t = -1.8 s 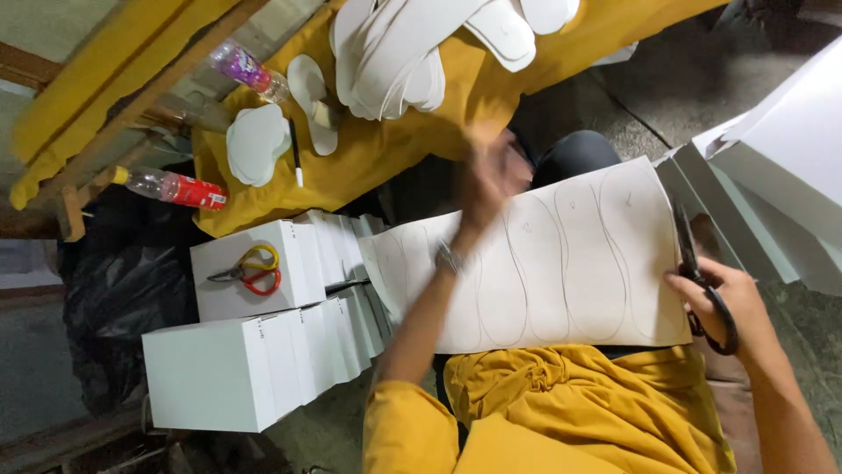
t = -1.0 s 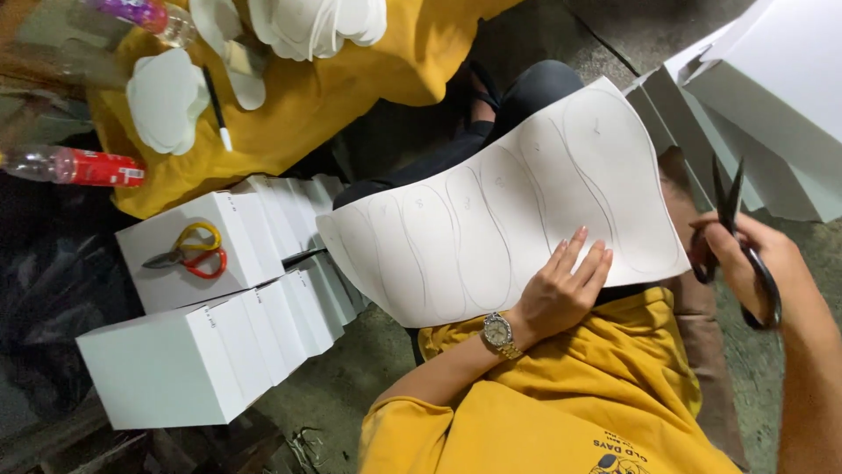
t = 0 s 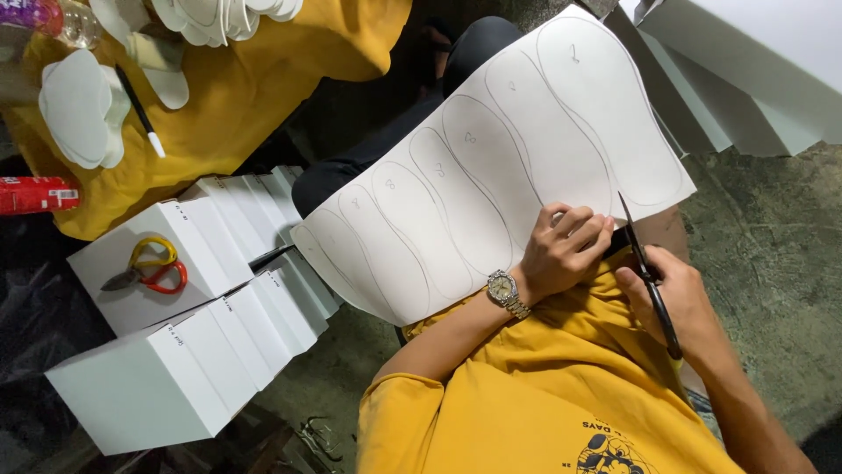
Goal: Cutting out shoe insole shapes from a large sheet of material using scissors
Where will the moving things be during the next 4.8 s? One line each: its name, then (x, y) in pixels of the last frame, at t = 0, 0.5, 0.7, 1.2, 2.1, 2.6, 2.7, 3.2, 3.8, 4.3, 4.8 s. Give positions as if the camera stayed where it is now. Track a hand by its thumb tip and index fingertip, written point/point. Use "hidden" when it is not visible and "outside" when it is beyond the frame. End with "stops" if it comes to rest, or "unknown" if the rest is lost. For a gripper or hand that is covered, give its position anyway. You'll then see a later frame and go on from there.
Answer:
large black scissors: (647, 271) (647, 269) (643, 251) (640, 248) (654, 271) (642, 249) (642, 249) (639, 233) (637, 215) (641, 208) (638, 191)
left hand: (605, 226)/(608, 226) (608, 225)/(608, 228) (612, 235)/(614, 233) (613, 232)/(613, 230) (610, 234)/(614, 228) (610, 237)/(614, 227) (616, 242)/(614, 229) (619, 244)/(611, 233) (616, 245)/(607, 240) (609, 239)/(612, 234) (607, 239)/(606, 240)
right hand: (617, 270)/(627, 277) (613, 266)/(644, 293) (620, 253)/(627, 266) (614, 248)/(642, 274) (633, 261)/(650, 299) (621, 246)/(652, 281) (618, 251)/(635, 278) (606, 231)/(639, 263) (603, 214)/(642, 239) (606, 212)/(657, 229) (600, 202)/(652, 218)

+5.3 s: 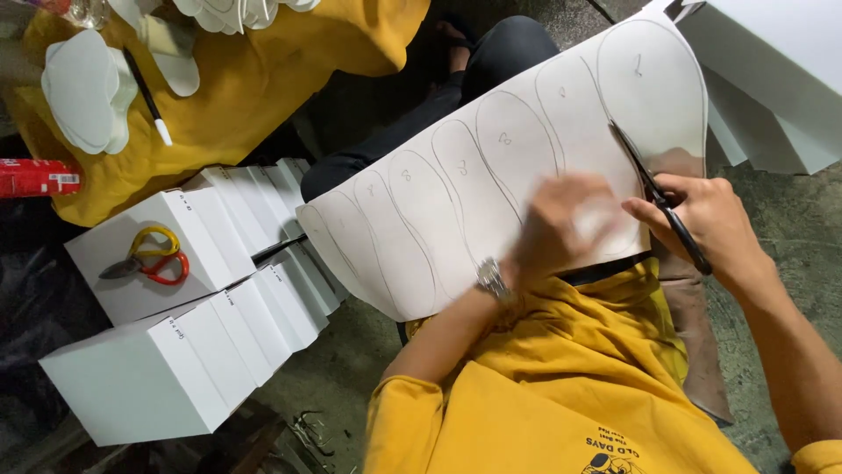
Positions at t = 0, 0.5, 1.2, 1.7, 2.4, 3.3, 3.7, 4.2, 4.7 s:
white sheet with traced insole outlines: (516, 176) (522, 177) (516, 200) (510, 203) (509, 206) (505, 209) (507, 213) stops
large black scissors: (657, 195) (656, 197) (642, 205) (647, 203) (646, 203) (640, 203) (637, 201) (636, 199) (631, 195)
left hand: (617, 215)/(612, 200) (599, 96)/(567, 48) (582, 122)/(569, 121) (584, 129)/(575, 124) (585, 133)/(578, 129) (584, 137)/(577, 133) (585, 142)/(576, 139) stops
right hand: (623, 202)/(674, 222) (623, 209)/(675, 221) (608, 221)/(648, 224) (618, 222)/(655, 221) (615, 212)/(642, 224) (609, 208)/(648, 230) (605, 205)/(643, 229) (604, 205)/(630, 221) (597, 203)/(642, 219)

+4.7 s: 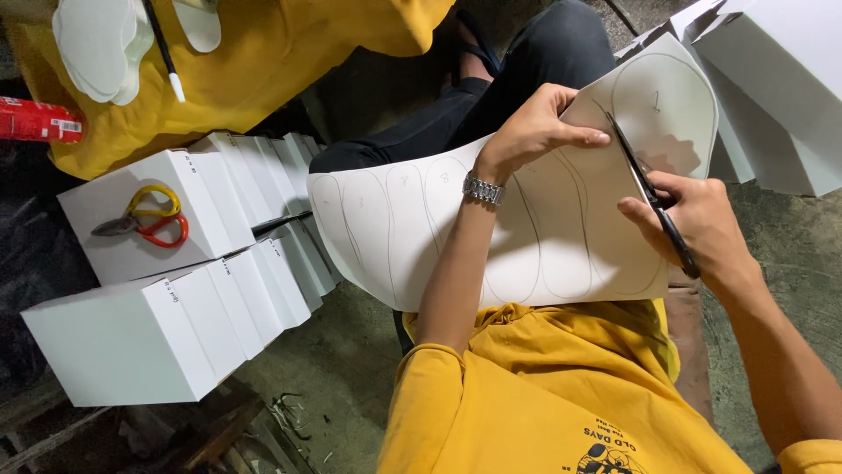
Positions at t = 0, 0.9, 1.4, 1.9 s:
large black scissors: (651, 195) (649, 179) (645, 169) (645, 164)
left hand: (612, 142)/(605, 133) (624, 153)/(606, 149) (622, 157)/(626, 145) (672, 86)/(630, 78)
right hand: (616, 200)/(658, 220) (615, 185)/(647, 197) (611, 179)/(666, 193) (607, 179)/(663, 185)

